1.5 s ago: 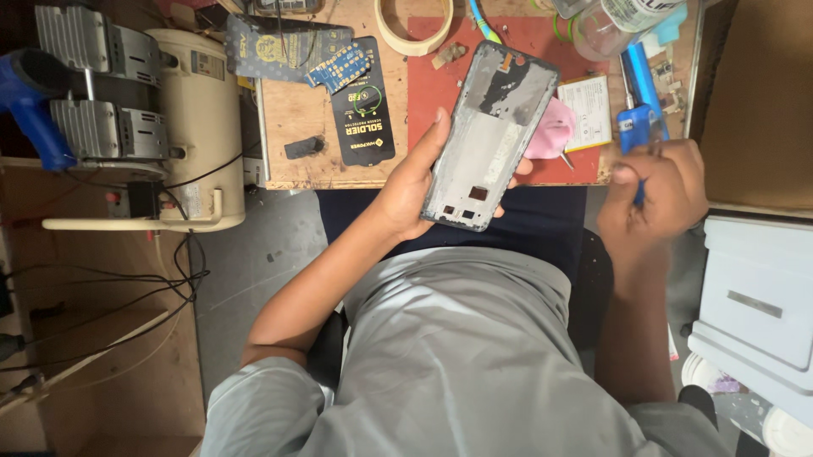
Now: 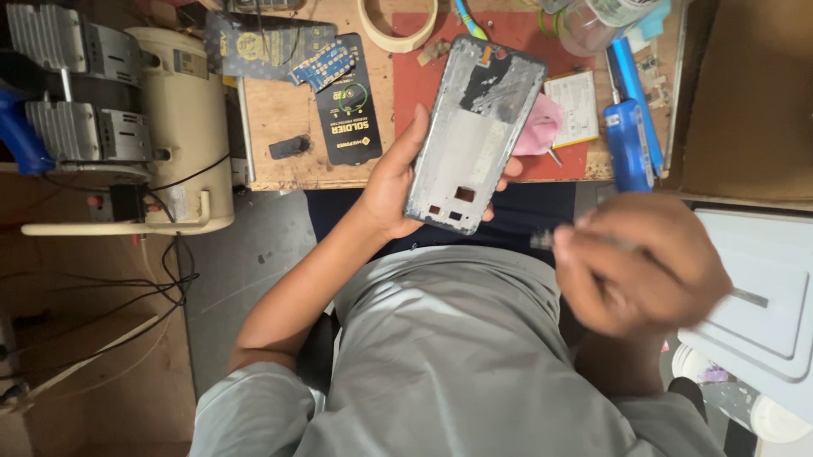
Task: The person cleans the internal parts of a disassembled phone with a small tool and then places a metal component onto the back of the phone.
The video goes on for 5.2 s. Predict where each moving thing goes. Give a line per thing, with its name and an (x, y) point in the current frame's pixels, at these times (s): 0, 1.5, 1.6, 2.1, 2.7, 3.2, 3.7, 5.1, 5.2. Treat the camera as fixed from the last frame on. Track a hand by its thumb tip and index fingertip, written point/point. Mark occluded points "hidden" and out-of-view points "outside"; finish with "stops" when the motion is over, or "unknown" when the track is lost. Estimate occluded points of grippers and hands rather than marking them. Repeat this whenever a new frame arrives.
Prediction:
grey phone frame: (475, 135) (464, 128) (466, 125) (468, 123) (471, 117) (472, 140) (481, 148) (419, 93) (416, 88)
small metal scraper blade: (559, 239) (478, 187) (482, 174) (473, 196) (476, 210) (470, 196) (466, 191) (459, 177) (459, 171)
left hand: (413, 107)/(500, 125) (411, 99)/(490, 108) (410, 102)/(491, 115) (412, 103)/(490, 119) (404, 135)/(475, 112) (395, 198)/(478, 128) (395, 202)/(476, 134) (365, 95)/(456, 83) (362, 86)/(461, 80)
right hand: (567, 224)/(574, 241) (487, 191)/(488, 181) (492, 180)/(499, 175) (477, 198)/(482, 187) (480, 210)/(484, 207) (480, 198)/(482, 194) (474, 193)/(475, 189) (466, 178)/(468, 174) (466, 173)/(468, 168)

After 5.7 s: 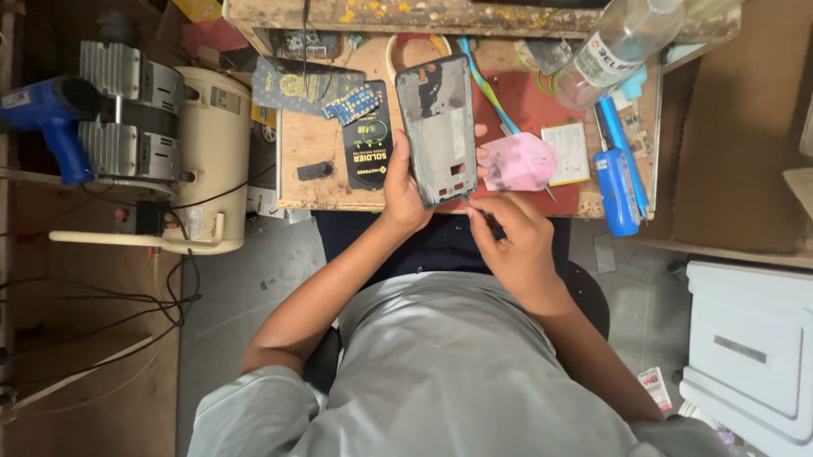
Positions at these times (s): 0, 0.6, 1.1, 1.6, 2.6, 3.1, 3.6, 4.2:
grey phone frame: (438, 129) (467, 118) (469, 121) (469, 119) (448, 136) stops
small metal scraper blade: (466, 201) (484, 188) (486, 198) (484, 190) (472, 187) (458, 197) (482, 180) (479, 185)
left hand: (392, 127)/(473, 123) (415, 120)/(493, 109) (418, 103)/(500, 104) (421, 106)/(495, 104) (398, 108)/(471, 104) (392, 109)/(471, 102) (395, 114)/(470, 105) (397, 113)/(472, 105)
right hand: (473, 210)/(476, 201) (492, 192)/(493, 183) (488, 200)/(493, 189) (486, 191)/(490, 183) (472, 193)/(475, 186) (464, 206)/(464, 196) (484, 179)/(483, 191) (481, 186)/(477, 194)

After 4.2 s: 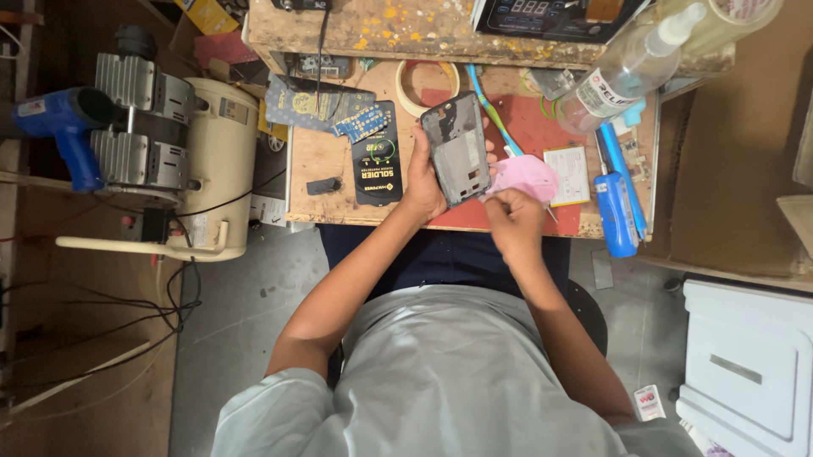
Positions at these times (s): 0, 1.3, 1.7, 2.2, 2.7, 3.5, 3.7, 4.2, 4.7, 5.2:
grey phone frame: (456, 150) (447, 147) (456, 152) (467, 157) (470, 151) (469, 160) (467, 167) stops
small metal scraper blade: (485, 198) (483, 195) (487, 192) (497, 187) (494, 182) (501, 182) (502, 179) (513, 176) (494, 190) (492, 188)
pink cleaning cloth: (525, 176) (525, 176) (525, 176) (525, 176) (525, 176) (525, 176) (525, 176) (543, 164) (540, 170) (540, 170)
left hand: (408, 127)/(481, 120) (391, 125)/(471, 114) (412, 122)/(481, 128) (468, 137)/(447, 137) (489, 175)/(487, 163) (459, 177)/(443, 153) (451, 180)/(441, 152) (455, 194)/(446, 139) (458, 201)/(446, 140) (458, 203)/(444, 139)
right hand: (487, 199)/(483, 206) (483, 195)/(483, 198) (491, 195)/(490, 194) (499, 193)/(497, 190) (498, 189)/(495, 186) (506, 185)/(504, 184) (507, 183)/(504, 186) (521, 183)/(519, 175) (497, 191)/(498, 183) (492, 195)/(497, 190)

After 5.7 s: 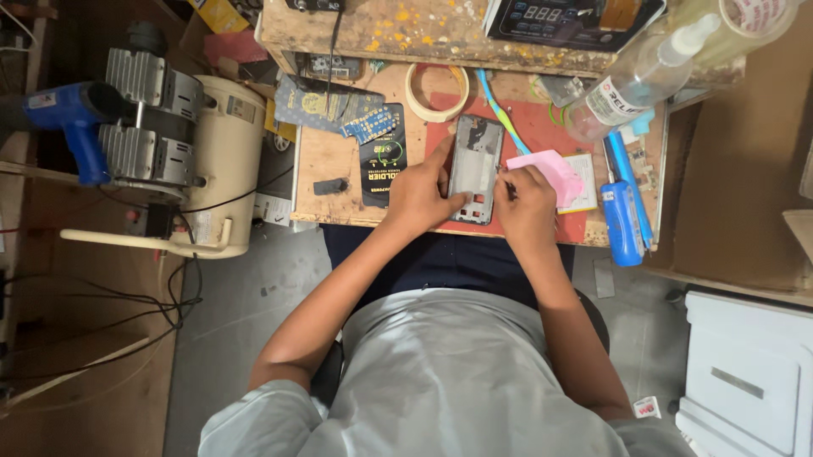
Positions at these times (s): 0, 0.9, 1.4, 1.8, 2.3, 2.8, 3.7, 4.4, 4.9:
small metal scraper blade: (500, 173) (504, 164) (503, 162) (504, 160) (505, 155) (500, 162) (499, 160) (497, 171) (501, 171)
right hand: (499, 178)/(504, 176) (507, 180)/(503, 165) (507, 170)/(508, 162) (506, 164)/(510, 161) (512, 162)/(512, 154) (508, 167)/(504, 159) (503, 165)/(501, 159) (503, 171)/(502, 165) (509, 172)/(504, 169)

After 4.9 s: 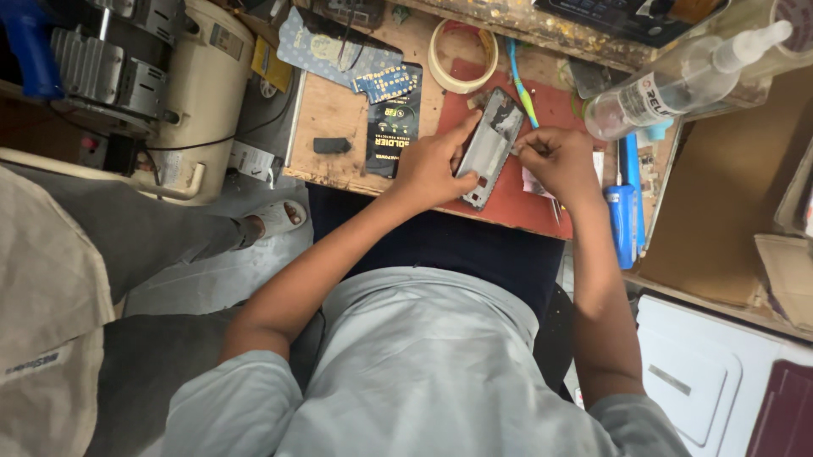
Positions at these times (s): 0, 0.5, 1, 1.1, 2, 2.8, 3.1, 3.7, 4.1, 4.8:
grey phone frame: (490, 149) (488, 146) (489, 144) (485, 144) (487, 143) (490, 145) (491, 147) (491, 145) (494, 147) (495, 123)
small metal scraper blade: (516, 150) (505, 166) (500, 175) (498, 175) (490, 192) (495, 203) (496, 205) (497, 207) (493, 208) (505, 191)
left hand: (474, 178)/(477, 108) (473, 176)/(474, 108) (475, 175)/(476, 106) (472, 175)/(474, 108) (473, 175)/(474, 107) (475, 174)/(477, 106) (476, 176)/(480, 108) (474, 175)/(478, 108) (474, 173)/(477, 136) (482, 158)/(483, 128)
right hand: (523, 151)/(519, 147) (511, 163)/(508, 163) (504, 176)/(504, 172) (505, 174)/(503, 171) (496, 191)/(494, 187) (497, 205)/(492, 201) (494, 208)/(489, 205) (495, 208)/(491, 202) (492, 206)/(489, 206) (507, 195)/(510, 187)

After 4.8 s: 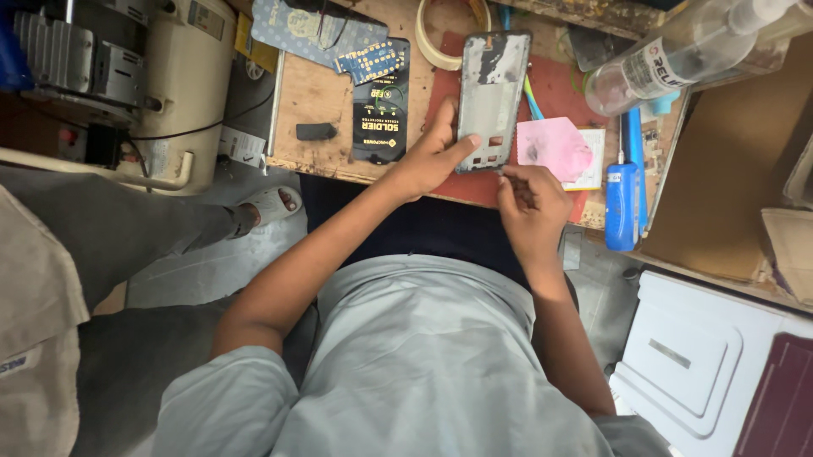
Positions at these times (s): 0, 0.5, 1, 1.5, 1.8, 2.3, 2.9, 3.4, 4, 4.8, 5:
grey phone frame: (492, 102) (489, 103) (496, 110) (496, 110) (496, 109) (497, 111) (489, 107) (483, 106) (479, 105) (478, 108) (475, 111)
small metal scraper blade: (503, 174) (514, 172) (513, 173) (499, 178) (499, 179) (479, 178) (468, 177) (469, 176) (472, 179) stops
right hand: (505, 178)/(509, 170) (511, 167)/(509, 164) (511, 169)/(506, 167) (494, 171)/(493, 174) (494, 174)/(493, 170) (476, 178)/(477, 175) (466, 178)/(466, 176) stops

